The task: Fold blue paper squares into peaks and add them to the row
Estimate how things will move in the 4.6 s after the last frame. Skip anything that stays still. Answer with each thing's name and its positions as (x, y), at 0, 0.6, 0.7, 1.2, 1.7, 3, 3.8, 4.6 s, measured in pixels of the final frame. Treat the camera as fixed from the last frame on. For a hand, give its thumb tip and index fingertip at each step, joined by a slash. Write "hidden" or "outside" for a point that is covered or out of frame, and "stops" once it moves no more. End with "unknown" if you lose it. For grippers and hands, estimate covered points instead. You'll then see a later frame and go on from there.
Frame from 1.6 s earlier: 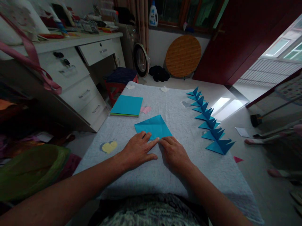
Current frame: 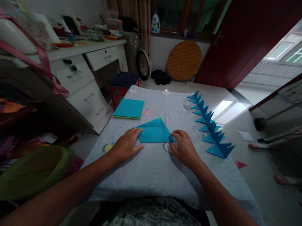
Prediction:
creased blue paper sheet: (155, 132) (158, 131) (158, 129) (162, 134) stops
left hand: (142, 145)/(144, 132) (144, 135)/(149, 135) (144, 134)/(148, 135) (141, 135)/(144, 137) (150, 141)/(151, 142) (144, 140)/(146, 142) (148, 140)/(147, 142) (149, 140)/(146, 142)
right hand: (171, 143)/(169, 138) (171, 142)/(169, 137) (172, 142)/(169, 134) (171, 149)/(161, 141) (165, 153)/(160, 145) (167, 148)/(162, 149) (168, 139)/(171, 144) (170, 138)/(172, 142)

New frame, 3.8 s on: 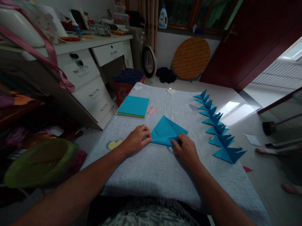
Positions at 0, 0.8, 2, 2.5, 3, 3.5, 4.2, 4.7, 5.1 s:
left hand: (153, 139)/(151, 141) (153, 139)/(150, 141) (153, 140)/(157, 138) (157, 145)/(162, 143) stops
right hand: (173, 139)/(176, 145) (175, 139)/(177, 142) (177, 138)/(178, 141) (178, 137)/(178, 141) (178, 137)/(178, 140) (177, 138)/(178, 142) (178, 136)/(178, 140) (176, 137)/(173, 137) (165, 146)/(163, 146)

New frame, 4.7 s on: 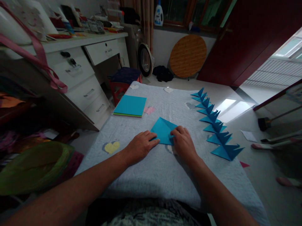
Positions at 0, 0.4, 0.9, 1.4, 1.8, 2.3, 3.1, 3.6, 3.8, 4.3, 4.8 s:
left hand: (155, 144)/(159, 142) (156, 144)/(159, 142) (151, 141)/(148, 140) (148, 139)/(145, 140) (143, 136)/(142, 137) (150, 138)/(149, 129) (147, 148)/(156, 139) (157, 156)/(158, 141) (156, 158)/(158, 142) (154, 159)/(154, 143) (148, 158)/(146, 146)
right hand: (174, 137)/(171, 137) (163, 145)/(161, 146) (160, 146)/(158, 144) (154, 154)/(151, 142) (152, 155)/(151, 141) (151, 157)/(150, 140) (151, 157)/(152, 142) (157, 158)/(157, 143) (160, 159)/(159, 144) (174, 158)/(172, 146) (185, 153)/(184, 150)

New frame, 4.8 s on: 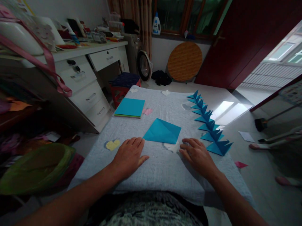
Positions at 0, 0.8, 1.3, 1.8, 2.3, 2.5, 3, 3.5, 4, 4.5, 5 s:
left hand: (146, 155)/(144, 144) (155, 139)/(161, 138) (148, 136)/(154, 136) (151, 139)/(155, 138) (150, 139)/(151, 140) (149, 139)/(151, 139) (155, 140)/(153, 139) (153, 137)/(150, 138) (159, 144)/(162, 142) (163, 152)/(165, 144) (163, 152)/(165, 144)
right hand: (181, 149)/(179, 147) (170, 145)/(168, 135) (176, 147)/(167, 146) (170, 148)/(165, 147) (169, 146)/(168, 149) (171, 143)/(170, 145) (170, 140)/(173, 145) (173, 139)/(175, 143) (173, 138)/(175, 143) (173, 138)/(175, 142) (174, 137)/(175, 136)

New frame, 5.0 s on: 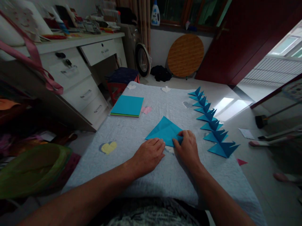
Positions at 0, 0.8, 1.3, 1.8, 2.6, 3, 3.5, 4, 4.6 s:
left hand: (164, 154)/(166, 145) (149, 142)/(149, 139) (148, 138)/(146, 139) (145, 138)/(145, 139) (150, 150)/(155, 141) (147, 149)/(152, 143) (153, 155)/(160, 143) (148, 153)/(153, 143) (148, 153)/(154, 142)
right hand: (176, 138)/(176, 137) (166, 147)/(162, 146) (158, 156)/(155, 143) (153, 157)/(152, 142) (152, 158)/(153, 141) (156, 156)/(159, 140) (151, 159)/(156, 145) (155, 163)/(157, 144) (151, 163)/(154, 145)

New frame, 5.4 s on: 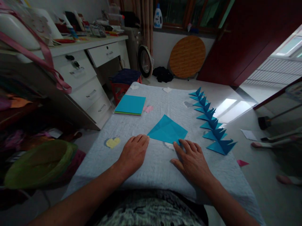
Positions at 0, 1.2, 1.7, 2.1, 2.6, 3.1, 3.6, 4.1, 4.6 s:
left hand: (143, 146)/(150, 139) (159, 140)/(164, 141) (144, 137)/(150, 137) (148, 139)/(149, 141) (147, 140)/(148, 140) (148, 139)/(148, 140) (151, 139)/(154, 138) (160, 150)/(163, 147) (159, 150)/(163, 145)
right hand: (173, 158)/(173, 144) (170, 147)/(173, 136) (172, 148)/(167, 145) (168, 150)/(164, 146) (170, 141)/(172, 147) (170, 139)/(173, 142) (171, 140)/(172, 131) stops

